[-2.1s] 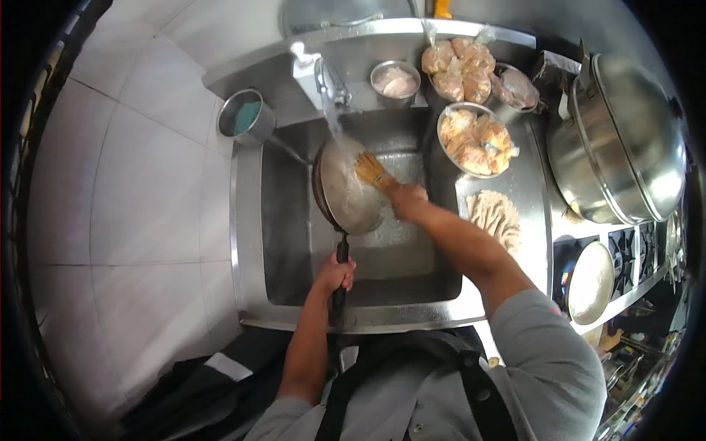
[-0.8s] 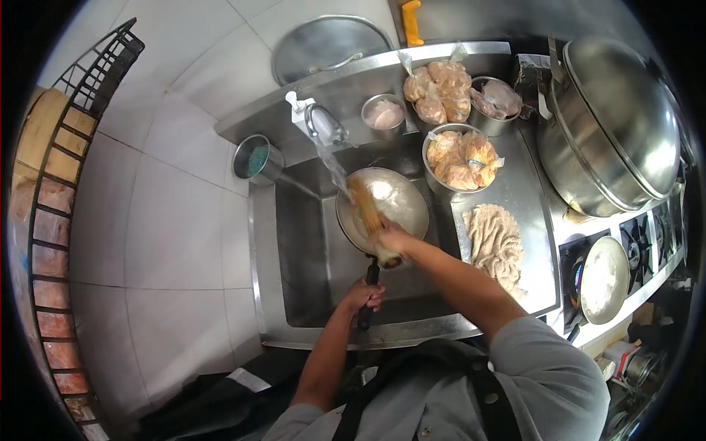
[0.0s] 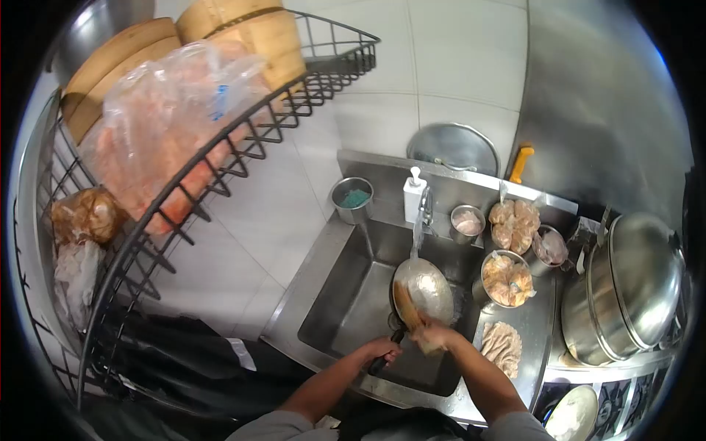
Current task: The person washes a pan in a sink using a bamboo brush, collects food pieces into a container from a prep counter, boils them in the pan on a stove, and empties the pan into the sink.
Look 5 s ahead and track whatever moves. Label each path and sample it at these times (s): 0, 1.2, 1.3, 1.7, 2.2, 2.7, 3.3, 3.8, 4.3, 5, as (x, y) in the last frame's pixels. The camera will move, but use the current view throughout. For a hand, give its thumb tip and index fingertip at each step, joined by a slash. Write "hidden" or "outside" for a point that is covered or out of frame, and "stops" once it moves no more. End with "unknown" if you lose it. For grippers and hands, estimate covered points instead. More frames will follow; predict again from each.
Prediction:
empty frying pan with black handle: (422, 292) (405, 278) (402, 276) (382, 268) (386, 270) (381, 292) (418, 321) (417, 322) (442, 372) hidden
bamboo brush: (413, 318) (313, 75) (313, 75) (313, 75) hidden hidden hidden hidden hidden hidden
left hand: (400, 351)/(394, 349) (391, 339)/(386, 336) (386, 340)/(381, 336) (372, 335)/(368, 334) (371, 337)/(363, 341) (359, 340)/(352, 331) (381, 388)/(375, 378) (385, 391)/(379, 380) (438, 415)/(429, 426) unknown
right hand: (413, 337)/(416, 315) (413, 201)/(409, 215) (413, 236)/(409, 240) (431, 237)/(432, 240) (420, 252)/(419, 251) (444, 384)/(453, 369) outside outside outside unknown

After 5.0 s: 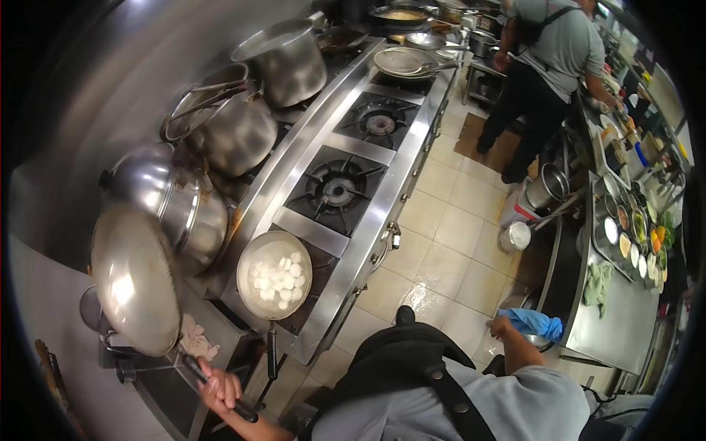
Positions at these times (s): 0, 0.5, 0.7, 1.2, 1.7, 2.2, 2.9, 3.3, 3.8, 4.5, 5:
empty frying pan with black handle: (136, 281) (340, 163) (370, 142) (383, 109) (377, 106) stops
blue cloth: (533, 323) (533, 323) (533, 323) (533, 323) (533, 323) (519, 324) (553, 342) (542, 317) (522, 297) (536, 319) (536, 319)
left hand: (212, 378)/(205, 372) (359, 241)/(359, 239) (395, 187)/(394, 188) (418, 131)/(413, 139) (426, 122)/(422, 124) (432, 124)/(440, 133) (588, 321)/(578, 339) (574, 301)/(561, 308) (548, 257)/(550, 253) (499, 201)/(494, 202) (464, 209)/(458, 211)
right hand: (487, 329)/(490, 331) (513, 334)/(513, 338) (530, 319)/(523, 328) (548, 300)/(541, 307) (538, 305)/(532, 313) (528, 325)/(524, 326) (550, 322)/(570, 314) (557, 309)/(562, 306) (542, 293)/(545, 294) (655, 218)/(654, 227) (646, 229)/(645, 231)

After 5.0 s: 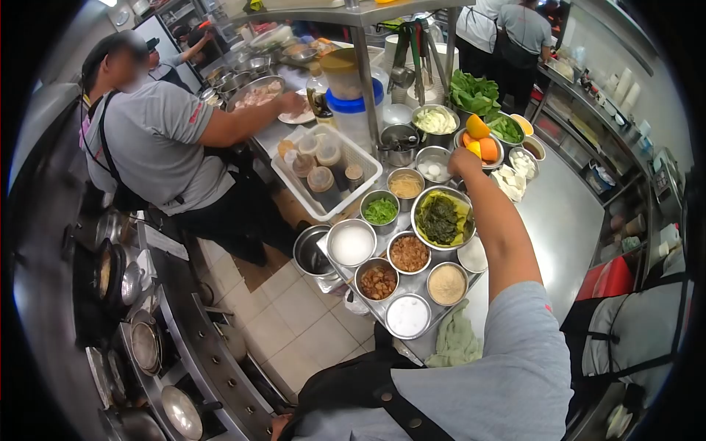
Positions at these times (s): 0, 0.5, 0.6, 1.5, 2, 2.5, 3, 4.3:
small cylindrical steel container: (435, 166) (437, 165) (437, 166) (377, 218) outside outside outside outside
left hand: (295, 413)/(296, 413) (282, 394)/(287, 396) (285, 395)/(289, 398) (270, 381)/(266, 372) outside/(240, 436) outside outside unknown
right hand: (455, 164)/(455, 164) (452, 170)/(454, 177) (453, 165)/(454, 176) (409, 210)/(411, 218) outside outside outside outside

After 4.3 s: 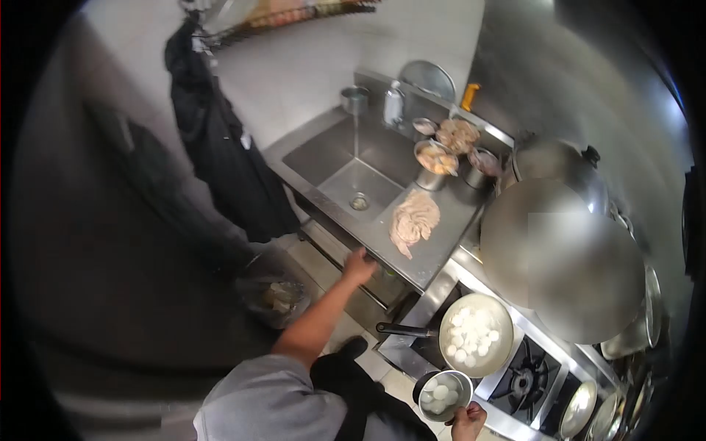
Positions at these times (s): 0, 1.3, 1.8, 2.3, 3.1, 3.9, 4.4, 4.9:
small cylindrical steel container: (443, 396) (445, 366) (411, 273) (414, 284) (418, 301) (446, 192) (445, 185) (453, 186)
left hand: (375, 263)/(366, 251) (333, 128)/(322, 114) outside unknown
right hand: (460, 407)/(456, 415) (466, 376)/(466, 385) (426, 275)/(424, 288) unknown

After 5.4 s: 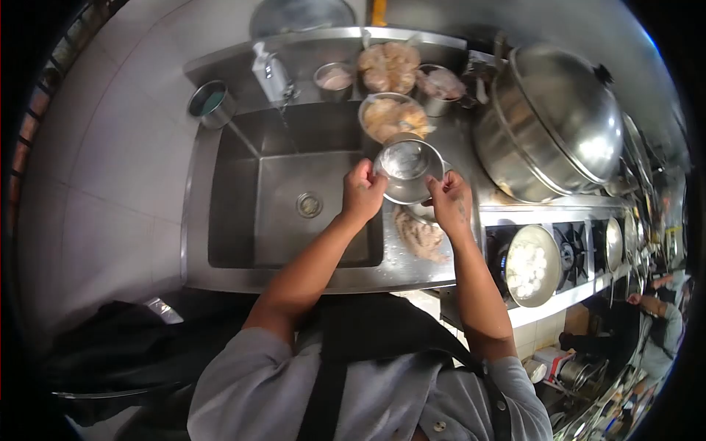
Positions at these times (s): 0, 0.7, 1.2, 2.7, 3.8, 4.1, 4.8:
small cylindrical steel container: (408, 170) (274, 225) (280, 188) stops
left hand: (382, 173)/(374, 177) (272, 230)/(272, 231) (277, 202)/(275, 205) (258, 253)/(248, 254) unknown
right hand: (431, 182)/(435, 188) (507, 320)/(508, 326) (489, 339)/(488, 344) (509, 312)/(507, 309) unknown

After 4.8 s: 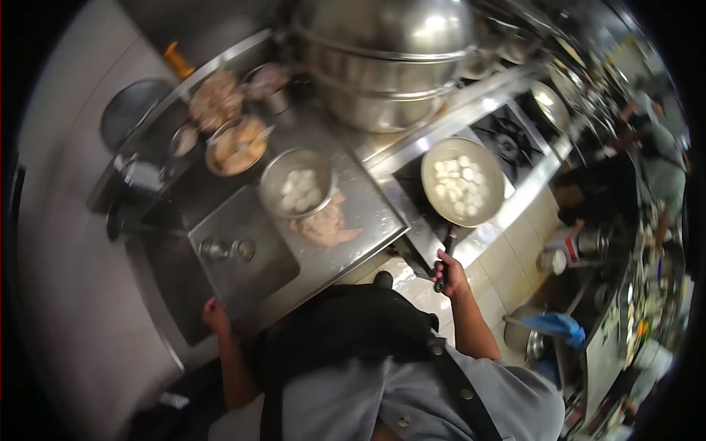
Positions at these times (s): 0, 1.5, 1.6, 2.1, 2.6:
frying pan of white food pieces: (462, 182) (325, 162) (290, 175) (203, 249) (210, 238)
left hand: (214, 300)/(215, 299) (183, 358)/(180, 353) (177, 368)/(172, 363) (170, 380)/(168, 377) (168, 363)/(167, 359)
right hand: (439, 254)/(442, 263) (425, 313)/(432, 302) (389, 320)/(398, 306) (260, 305)/(267, 300) (242, 276)/(250, 277)

